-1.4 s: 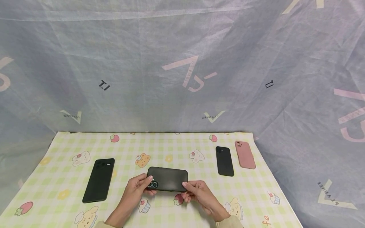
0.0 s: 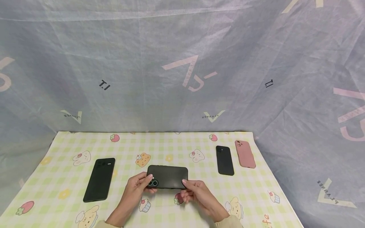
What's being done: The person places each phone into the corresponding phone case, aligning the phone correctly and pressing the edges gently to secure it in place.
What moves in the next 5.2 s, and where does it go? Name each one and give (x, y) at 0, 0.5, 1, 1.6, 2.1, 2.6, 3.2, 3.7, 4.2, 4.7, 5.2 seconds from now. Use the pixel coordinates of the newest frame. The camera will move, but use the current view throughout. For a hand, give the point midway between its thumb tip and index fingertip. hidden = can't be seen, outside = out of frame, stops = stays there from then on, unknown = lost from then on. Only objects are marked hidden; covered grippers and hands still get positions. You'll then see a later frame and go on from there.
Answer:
phone in black case: (168, 177) (168, 177) (167, 177) (168, 177) (168, 177) (168, 177) (168, 177) (168, 178) (171, 188) (171, 191) (170, 185)

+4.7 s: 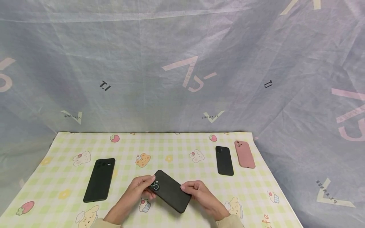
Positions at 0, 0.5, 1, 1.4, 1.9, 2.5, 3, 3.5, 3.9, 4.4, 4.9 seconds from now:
phone in black case: (171, 191) (170, 185) (169, 184) (168, 185) (166, 181) (161, 171) (163, 168) stops
left hand: (158, 182) (160, 180) (163, 181) (163, 182) (160, 177) (156, 167) (157, 165) (159, 162) (160, 164) (160, 164) (160, 167)
right hand: (179, 190) (178, 186) (178, 188) (176, 191) (181, 188) (215, 167) (240, 155) (246, 151) (245, 153) stops

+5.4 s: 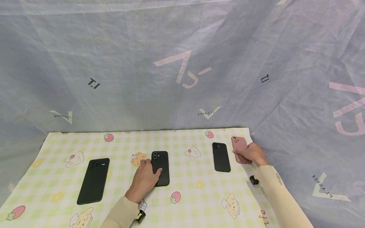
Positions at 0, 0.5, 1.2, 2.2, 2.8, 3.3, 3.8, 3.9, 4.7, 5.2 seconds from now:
small black phone: (221, 157) (221, 157) (221, 157) (221, 157) (222, 157) (222, 157) (220, 157) (220, 157) (217, 161) (214, 167)
pink phone case: (241, 150) (241, 150) (242, 152) (243, 159) (244, 159) (243, 160) (244, 163) (245, 163) (243, 163) (243, 165)
left hand: (155, 166) (155, 167) (157, 167) (209, 161) (220, 152) (223, 153) (219, 158) (218, 159) (214, 165) (212, 171)
right hand: (241, 153) (241, 151) (248, 150) (250, 159) (250, 159) (250, 159) (250, 162) stops

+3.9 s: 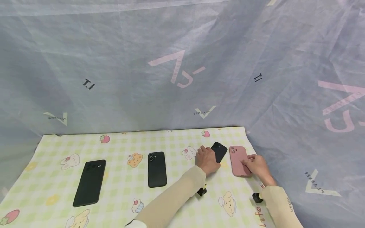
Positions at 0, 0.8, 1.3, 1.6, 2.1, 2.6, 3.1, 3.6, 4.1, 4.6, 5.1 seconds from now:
small black phone: (216, 156) (213, 160) (210, 166) (208, 169) (206, 172) (205, 171) (203, 167) (201, 165) (198, 165) stops
pink phone case: (240, 161) (239, 161) (238, 163) (238, 166) (235, 170) (229, 170) (221, 163) (214, 163) (209, 164) stops
left hand: (214, 158) (210, 163) (208, 170) (206, 172) (201, 176) (202, 172) (199, 169) (199, 167) (201, 169) stops
right hand: (246, 160) (246, 160) (244, 162) (244, 165) (241, 168) (237, 167) (229, 160) (221, 159) (215, 160) (213, 161) (212, 162)

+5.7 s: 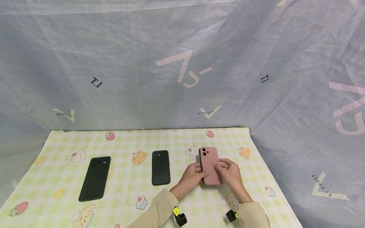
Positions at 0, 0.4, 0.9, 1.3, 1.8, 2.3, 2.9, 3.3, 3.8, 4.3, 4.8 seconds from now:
pink phone case: (211, 166) (211, 166) (212, 167) (212, 168) (213, 172) (213, 182) (214, 183) (215, 181) (211, 170) (211, 168) (212, 173)
left hand: (209, 171) (209, 170) (210, 171) (210, 172) (206, 166) (205, 167) (206, 170) (206, 168) (200, 162) (201, 163) (200, 168)
right hand: (216, 162) (216, 162) (216, 162) (215, 164) (214, 167) (211, 175) (212, 177) (213, 174) (218, 168) (219, 165) (219, 168)

